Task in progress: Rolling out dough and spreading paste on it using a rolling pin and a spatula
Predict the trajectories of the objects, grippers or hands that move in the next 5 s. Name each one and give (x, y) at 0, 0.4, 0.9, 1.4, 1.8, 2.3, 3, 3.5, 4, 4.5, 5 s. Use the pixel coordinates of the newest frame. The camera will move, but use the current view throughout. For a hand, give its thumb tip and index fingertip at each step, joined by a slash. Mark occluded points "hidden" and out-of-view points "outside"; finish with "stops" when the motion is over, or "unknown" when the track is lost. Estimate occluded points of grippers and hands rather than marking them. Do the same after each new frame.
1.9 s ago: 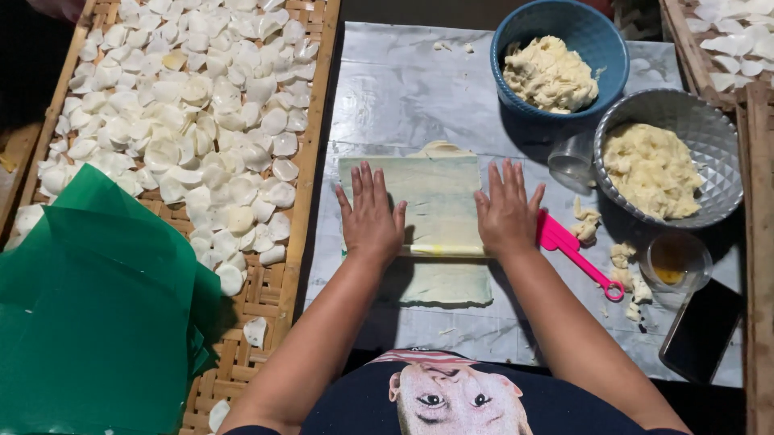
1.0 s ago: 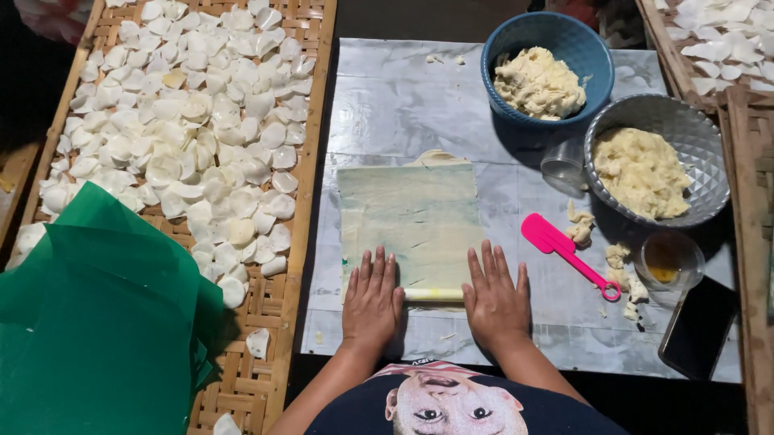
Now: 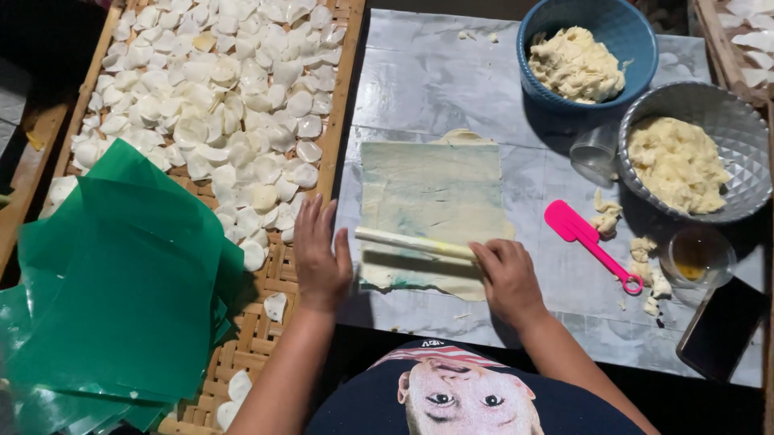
white and yellow rolling pin: (433, 248) (416, 236) (418, 277) (534, 258) (580, 235) (550, 225) stops
pink spatula: (587, 238) (587, 238) (587, 238) (587, 238) (587, 238) (587, 238) (587, 238) (592, 214) (599, 227) (517, 149) (529, 135)
green plastic sheet with flattened dough: (433, 214) (433, 214) (433, 214) (432, 225) (434, 226) (441, 232) (432, 185) stops
left hand: (347, 230)/(335, 203) (379, 204)/(362, 175) (381, 281)/(365, 248) (353, 212)/(337, 204) (361, 184)/(356, 190) (369, 174)/(374, 178) (365, 122)/(359, 127) (462, 215)/(447, 173) (463, 251)/(467, 211) (459, 253)/(466, 222) (460, 250)/(465, 218)
right hand: (477, 264)/(471, 246) (446, 208)/(450, 182) (450, 281)/(449, 245) (553, 308)/(562, 294) (538, 244)/(542, 224) (483, 162)/(488, 157) (502, 153)/(524, 135) (578, 249)/(591, 240) (596, 266)/(612, 250) (514, 181)/(520, 172) (527, 159)/(539, 165)

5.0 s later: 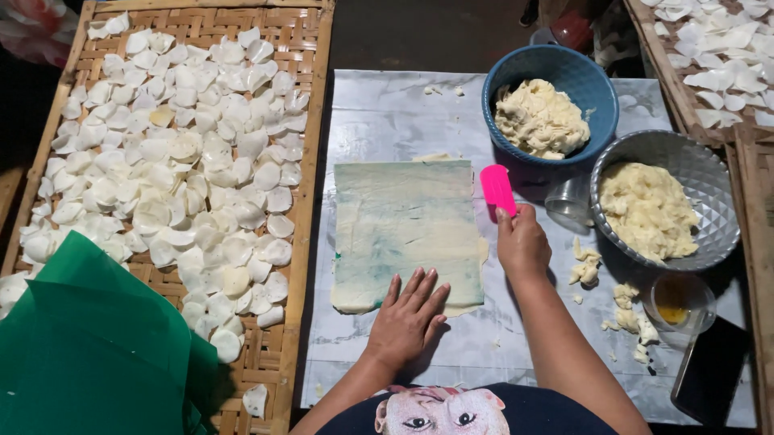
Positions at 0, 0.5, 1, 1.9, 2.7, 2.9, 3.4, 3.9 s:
pink spatula: (502, 199) (480, 203) (479, 214) (488, 301) (492, 285) (501, 282) (480, 247) (500, 212)
right hand: (502, 213)/(514, 216) (482, 222)/(491, 206) (482, 233)/(487, 212) (493, 312)/(493, 294) (490, 290)/(496, 271) (497, 285)/(505, 266) (481, 254)/(483, 237) (499, 224)/(497, 216)

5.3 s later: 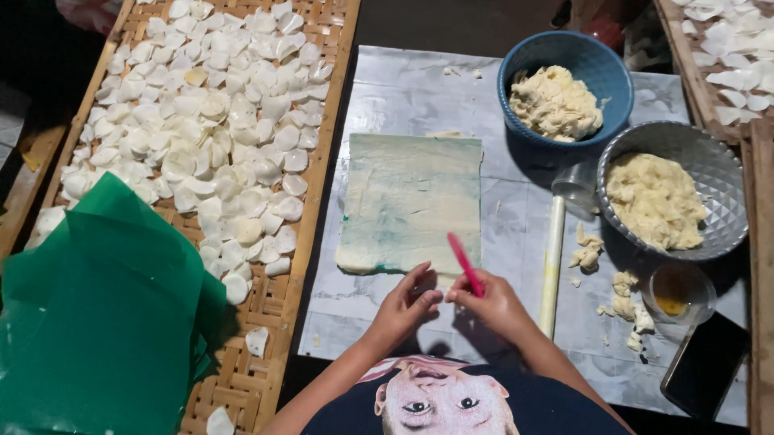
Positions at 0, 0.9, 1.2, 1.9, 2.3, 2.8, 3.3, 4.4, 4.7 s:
pink spatula: (466, 266) (463, 267) (461, 272) (458, 278) (476, 279) (495, 285) (523, 248) (451, 138) (448, 133)
left hand: (434, 293)/(427, 262) (445, 319)/(444, 282) (445, 317)/(443, 282) (444, 313)/(441, 283) (448, 347)/(445, 301) (442, 298)/(452, 276) (459, 291)/(467, 283) (408, 235)/(417, 219) (406, 234)/(415, 218)
right hand: (453, 301)/(453, 292) (480, 278)/(476, 269) (478, 281)/(473, 271) (467, 282)/(463, 271) (493, 286)/(484, 279) (497, 302)/(499, 295) (523, 264)/(529, 265) (470, 146)/(459, 138) (469, 141)/(457, 133)

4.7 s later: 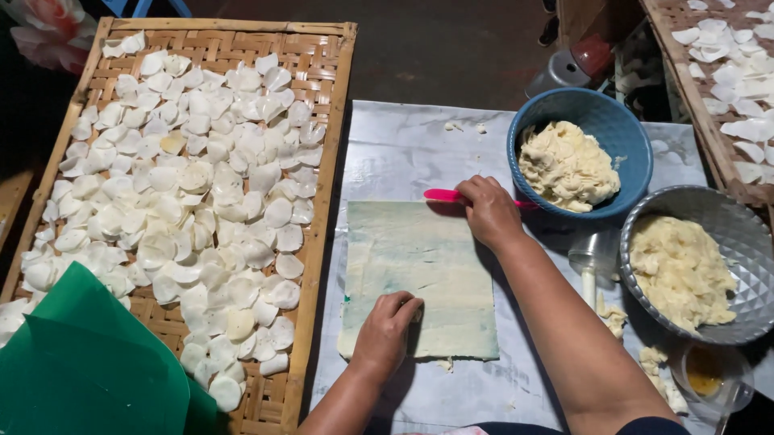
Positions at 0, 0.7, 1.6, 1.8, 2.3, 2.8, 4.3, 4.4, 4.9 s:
pink spatula: (450, 196) (453, 185) (533, 345) (548, 361) (618, 350) (532, 321) (440, 346) (438, 345) (431, 347)
green plastic sheet with flattened dough: (418, 278) (418, 278) (418, 278) (418, 278) (428, 285) (427, 282) (468, 275) stops
strip of dough trimmings: hidden hidden (486, 334) (520, 345) (587, 347) stops
left hand: (410, 319)/(419, 300) (416, 316)/(421, 301) (486, 343)/(490, 334) (526, 359)/(545, 340) (369, 336)/(352, 309) (347, 313)/(348, 307) (394, 357)/(396, 336) (397, 369)/(404, 348) (395, 375)/(401, 353)
right hand: (473, 205)/(460, 196) (471, 193)/(462, 188) (525, 350)/(519, 338) (530, 373)/(544, 351) (598, 354)/(613, 352) (517, 318)/(508, 332) (452, 356)/(451, 353) (450, 355)/(450, 352) (446, 356)/(440, 349)

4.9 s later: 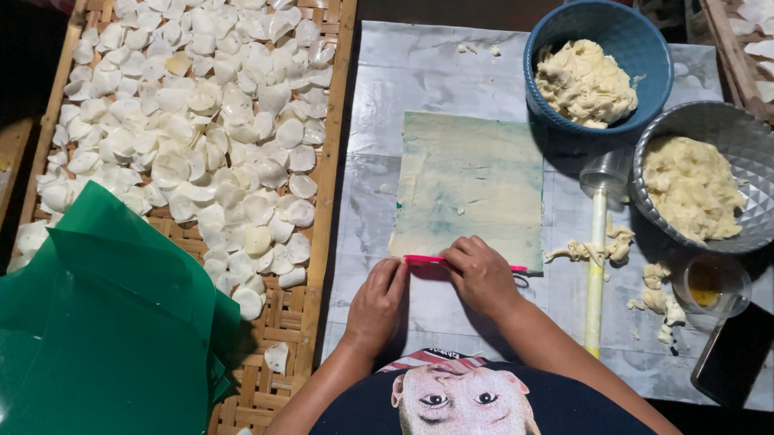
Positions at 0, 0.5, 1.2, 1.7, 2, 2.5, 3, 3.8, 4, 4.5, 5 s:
pink spatula: (435, 260) (415, 261) (532, 266) (495, 275) (493, 290) (566, 233) (562, 261) stops
green plastic sheet with flattened dough: (469, 190) (469, 190) (469, 190) (469, 190) (469, 190) (469, 190) (469, 190) (463, 186) (463, 188) (455, 190) (456, 198)
left hand: (401, 280)/(407, 260) (400, 285)/(406, 270) (411, 282)/(417, 268) (457, 309)/(465, 301) (438, 292)/(439, 270) (464, 308)/(470, 300) (385, 246)/(373, 223) (380, 232)/(373, 216) (365, 218)/(372, 217) (383, 196)/(377, 202) (384, 219)/(387, 218)
right hand: (449, 266)/(444, 260) (423, 262)/(418, 258) (543, 277)/(537, 269) (505, 283)/(499, 277) (502, 298)/(497, 292) (543, 253)/(544, 241) (465, 227)/(467, 224) (473, 243)/(477, 239) (461, 298)/(463, 283) (560, 264)/(559, 256) (471, 243)/(474, 240)

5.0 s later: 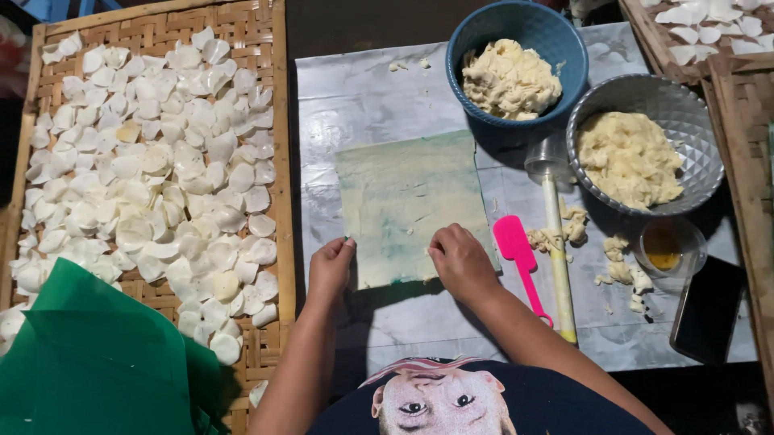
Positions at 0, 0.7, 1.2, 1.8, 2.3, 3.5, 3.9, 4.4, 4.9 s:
pink spatula: (520, 257) (521, 249) (537, 252) (539, 254) (540, 252) (529, 254) stops
left hand: (348, 243)/(353, 242) (344, 251)/(325, 247) (427, 262)/(395, 220) (444, 278)/(420, 232) (443, 275)/(412, 234) (334, 253)/(326, 244) (332, 251)/(330, 247) stops
right hand: (433, 252)/(435, 249) (514, 279)/(522, 262) (532, 286)/(537, 268) (543, 296)/(542, 281) (526, 301)/(521, 290) (506, 301)/(497, 291) stops

